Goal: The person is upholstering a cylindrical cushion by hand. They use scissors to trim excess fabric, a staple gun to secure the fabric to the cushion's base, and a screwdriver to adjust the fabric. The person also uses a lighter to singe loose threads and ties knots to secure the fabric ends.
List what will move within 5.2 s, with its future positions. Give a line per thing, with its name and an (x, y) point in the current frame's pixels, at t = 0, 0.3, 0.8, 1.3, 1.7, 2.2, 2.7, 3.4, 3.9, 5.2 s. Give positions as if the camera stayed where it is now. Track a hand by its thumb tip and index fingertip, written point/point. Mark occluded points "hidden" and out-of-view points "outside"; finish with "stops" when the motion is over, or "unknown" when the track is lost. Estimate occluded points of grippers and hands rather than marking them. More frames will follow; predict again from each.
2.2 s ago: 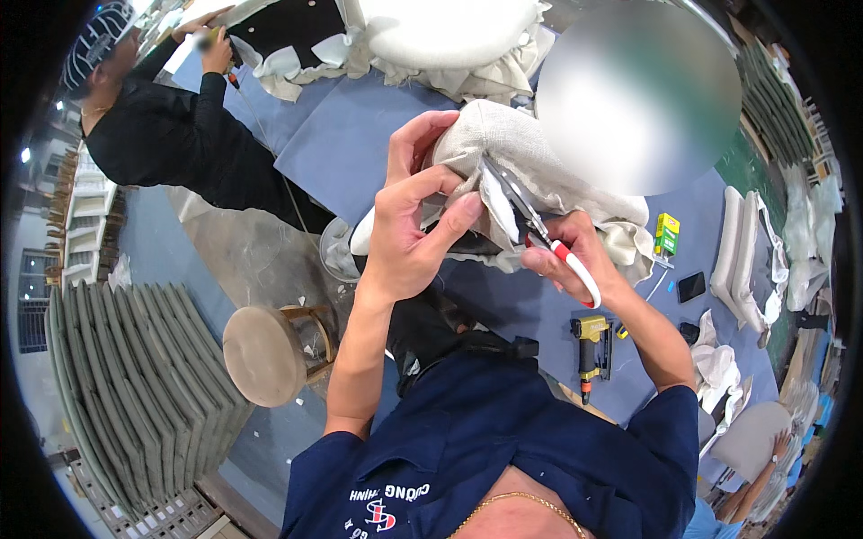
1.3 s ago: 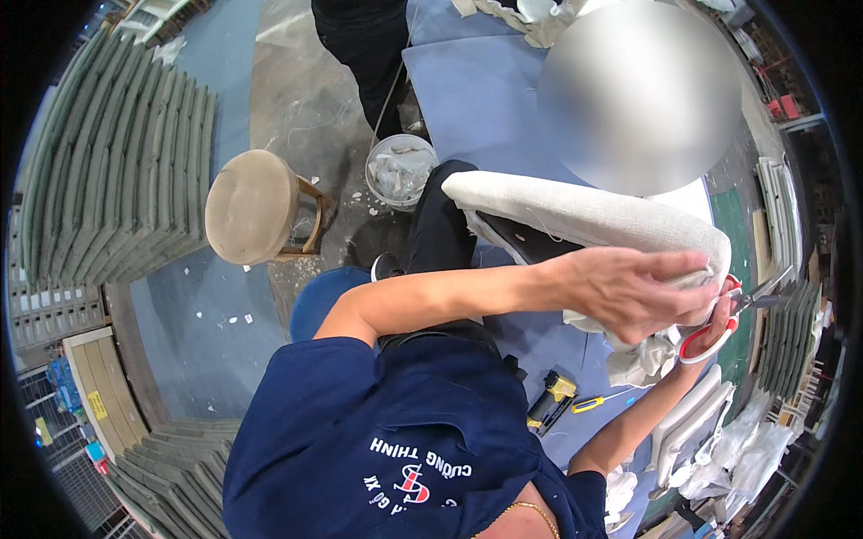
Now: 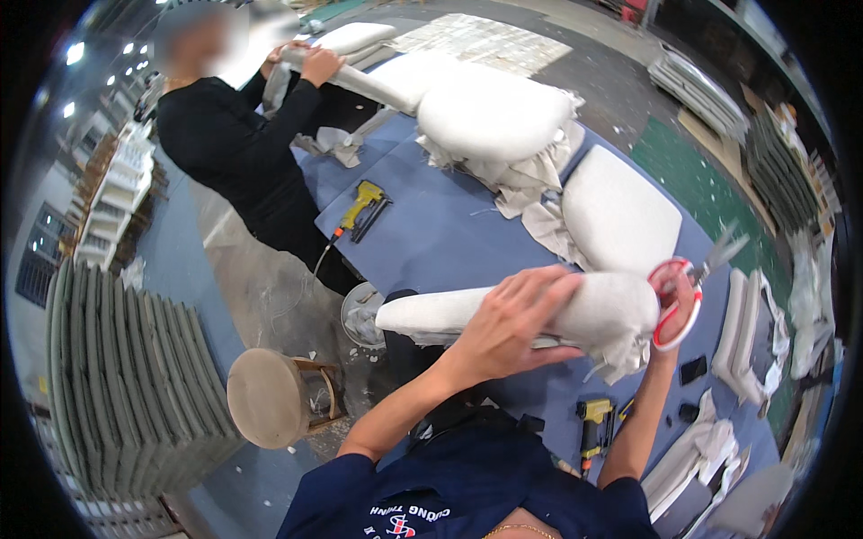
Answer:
beige fabric seat cushion with black base: (560, 321) (603, 309) (613, 285) (612, 287) (622, 294) (611, 282) (581, 289) (609, 292) (620, 267) (640, 281)
red and white scissors: (693, 279) (685, 312) (579, 339) (554, 341) (546, 342) (561, 364) (574, 400) stops
left hand: (580, 345)/(573, 294) (602, 295)/(617, 284) (575, 248)/(579, 240) (572, 256)/(575, 242) (585, 271)/(593, 260) (587, 274)/(594, 217) (530, 307)/(540, 239) (662, 283)/(655, 288) (646, 258)/(646, 251) (623, 274)/(633, 266)
right hand: (680, 271)/(660, 283) (656, 294)/(661, 299) (571, 341)/(547, 371) (550, 346)/(528, 380) (540, 342)/(512, 379) (542, 375)/(524, 372) (552, 412)/(563, 410) (628, 302)/(639, 307) (633, 268)/(632, 281) (621, 295)/(613, 323)

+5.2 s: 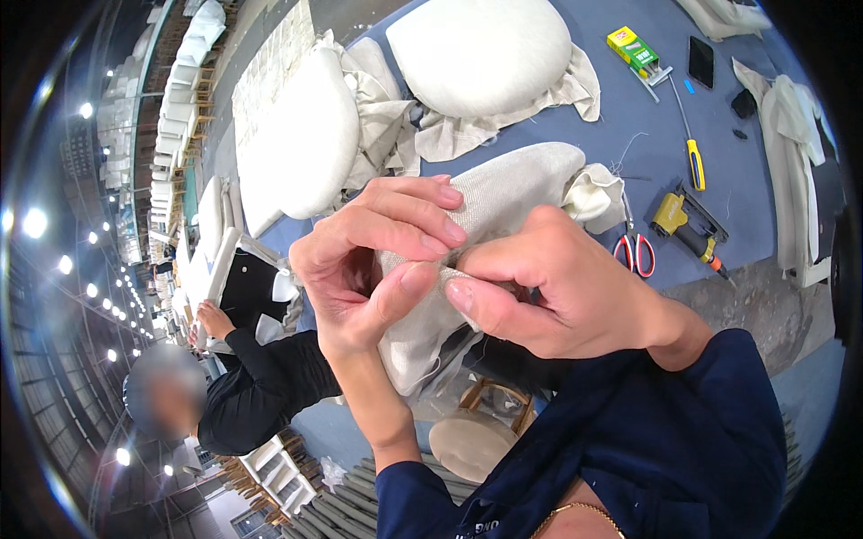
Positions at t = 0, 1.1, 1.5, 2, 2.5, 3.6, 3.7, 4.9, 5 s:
beige fabric seat cushion with black base: (479, 222) (509, 314) (472, 311) (511, 187) (499, 273) (427, 173) (428, 170) (512, 236) (513, 238)
yellow pneumatic staple gun: (686, 224) (686, 224) (686, 224) (686, 224) (686, 224) (686, 224) (686, 224) (692, 208) (690, 205)
left hand: (434, 275)/(432, 248) (502, 290)/(496, 269) (481, 266)/(471, 244) (490, 259)/(480, 234) (495, 197)/(509, 175) (441, 183)/(418, 126) (446, 180)/(421, 126) (542, 58)/(500, 23) (546, 59)/(503, 21)
right hand: (462, 300)/(512, 306) (526, 302)/(548, 283) (496, 288)/(538, 289) (516, 258)/(529, 266) (533, 231)/(546, 193) (458, 182)/(475, 181) (464, 177)/(480, 178) (701, 216)/(700, 198) (700, 211)/(698, 198)

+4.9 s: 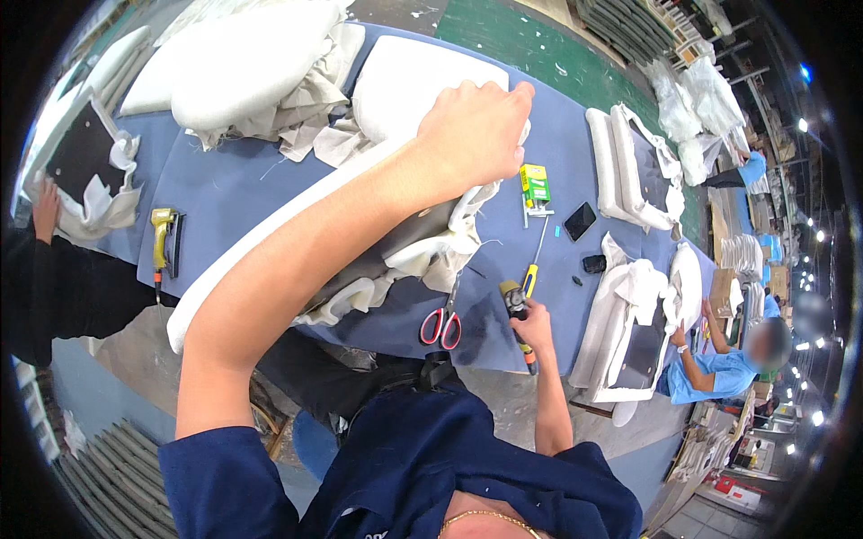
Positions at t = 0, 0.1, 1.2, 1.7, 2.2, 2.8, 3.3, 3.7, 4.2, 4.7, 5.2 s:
beige fabric seat cushion with black base: (391, 249) (390, 251) (381, 243) (403, 261) (373, 243) (362, 251) (379, 276) (396, 286) (443, 307) (439, 318) (410, 321)
yellow pneumatic staple gun: (516, 307) (520, 303) (576, 208) (507, 298) (498, 328) stops
yellow-handled screwdriver: (533, 269) (533, 269) (533, 269) (533, 269) (532, 269) (574, 233) (586, 211) (643, 247) (676, 278) (769, 334) (686, 263)
left hand: (512, 147)/(511, 109) (515, 150)/(514, 110) (482, 147)/(496, 106) (518, 199)/(527, 185) (488, 112)/(473, 125) (487, 78)/(459, 102) (499, 93)/(469, 121) (533, 185)/(519, 188) (584, 187)/(571, 233) (577, 196)/(573, 226) (561, 196)/(542, 218)
right hand: (516, 319)/(521, 306) (520, 314)/(522, 305) (509, 227)/(515, 203) (486, 315)/(497, 294) (516, 276)/(533, 269) (586, 234)/(573, 224) (591, 214)/(584, 194) (639, 232)/(627, 213) (685, 275)/(689, 251) (712, 277)/(728, 249) (677, 253)/(670, 234)

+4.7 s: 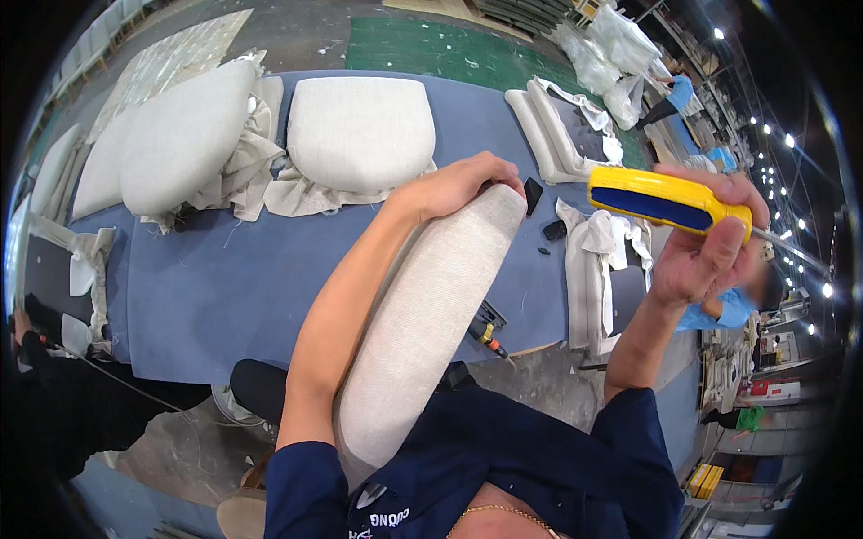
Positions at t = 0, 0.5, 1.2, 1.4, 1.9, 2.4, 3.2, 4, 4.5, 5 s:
beige fabric seat cushion with black base: (429, 317) (405, 323) (300, 300) (325, 268) (362, 250) (380, 235) (398, 245) (379, 229) (382, 240) (385, 250)
yellow pneumatic staple gun: (485, 326) (485, 326) (463, 311) (458, 308) (483, 271) (475, 223) (496, 207) (447, 208) (473, 191) (446, 218)
yellow-handled screwdriver: (715, 216) (628, 193) (498, 266) stops
left hand: (515, 172)/(521, 199) (499, 174)/(490, 200) (298, 217)/(248, 156) (357, 191)/(337, 123) (453, 141)/(431, 121) (457, 123)/(432, 130) (451, 162)/(481, 123) (421, 115)/(388, 123) (420, 153)/(444, 105) (402, 179)/(461, 118)
right hand: (645, 191)/(651, 164) (614, 187)/(603, 173) (481, 311)/(487, 289) (463, 329)/(472, 297) (479, 290)/(484, 274) (456, 230)/(461, 217) (479, 213)/(484, 198) (439, 226)/(456, 207) (453, 199)/(456, 187) (433, 231)/(440, 214)

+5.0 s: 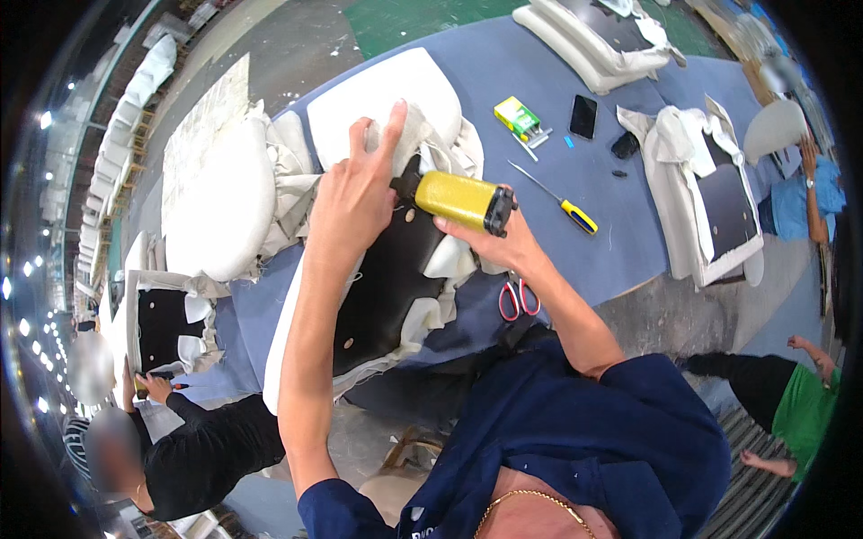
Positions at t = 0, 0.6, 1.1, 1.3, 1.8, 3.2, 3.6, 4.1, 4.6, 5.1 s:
beige fabric seat cushion with black base: (384, 269) (360, 266) (364, 286) (362, 277) (369, 291) (354, 314) (365, 297) (333, 326) (330, 323) (331, 317)
yellow pneumatic staple gun: (456, 199) (436, 190) (440, 202) (442, 213) (501, 270) (422, 264) (450, 308) (355, 273) (380, 312) (381, 353)
left hand: (381, 191)/(398, 106) (347, 169)/(331, 154) (366, 204)/(362, 132) (364, 213)/(364, 133) (339, 199)/(363, 177) (346, 272)/(320, 198) (316, 258)/(338, 248) (297, 299)/(265, 267) (320, 327)/(282, 266) (283, 338)/(281, 316)
right hand: (437, 225)/(444, 201) (413, 217)/(418, 194) (421, 231)/(425, 207) (423, 241)/(427, 218) (470, 299)/(473, 279) (397, 291)/(397, 276) (429, 331)/(426, 312) (345, 308)/(341, 286) (375, 336)/(373, 316) (376, 372)/(371, 355)

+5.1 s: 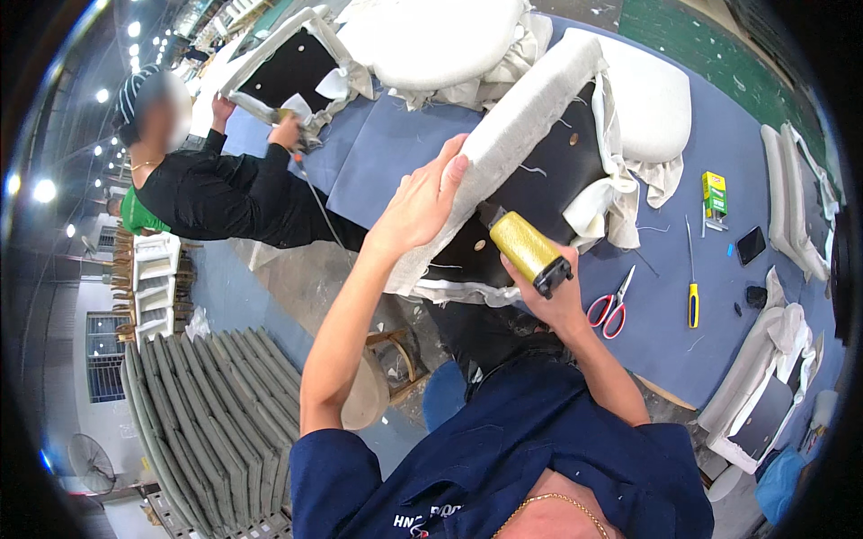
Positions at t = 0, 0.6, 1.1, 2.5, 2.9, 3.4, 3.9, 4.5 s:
beige fabric seat cushion with black base: (512, 182) (518, 187) (508, 184) (504, 193) (462, 214) (444, 234) (442, 243) (446, 257)
yellow pneumatic staple gun: (526, 249) (530, 242) (531, 292) (541, 279) (589, 272) (496, 299) (471, 323) (474, 347)
left hand: (461, 157)/(460, 142) (463, 211)/(492, 144) (418, 201)/(432, 188) (461, 269)/(439, 181) (441, 266)/(425, 213) (355, 259)/(376, 250) (381, 318)/(360, 279) (398, 343)/(380, 275)
right hand: (506, 261)/(514, 243) (507, 257)/(514, 238) (505, 302)/(510, 284) (519, 304)/(525, 283) (563, 298)/(574, 278) (481, 334)/(480, 311) (458, 346)/(453, 326) (463, 380)/(454, 352)

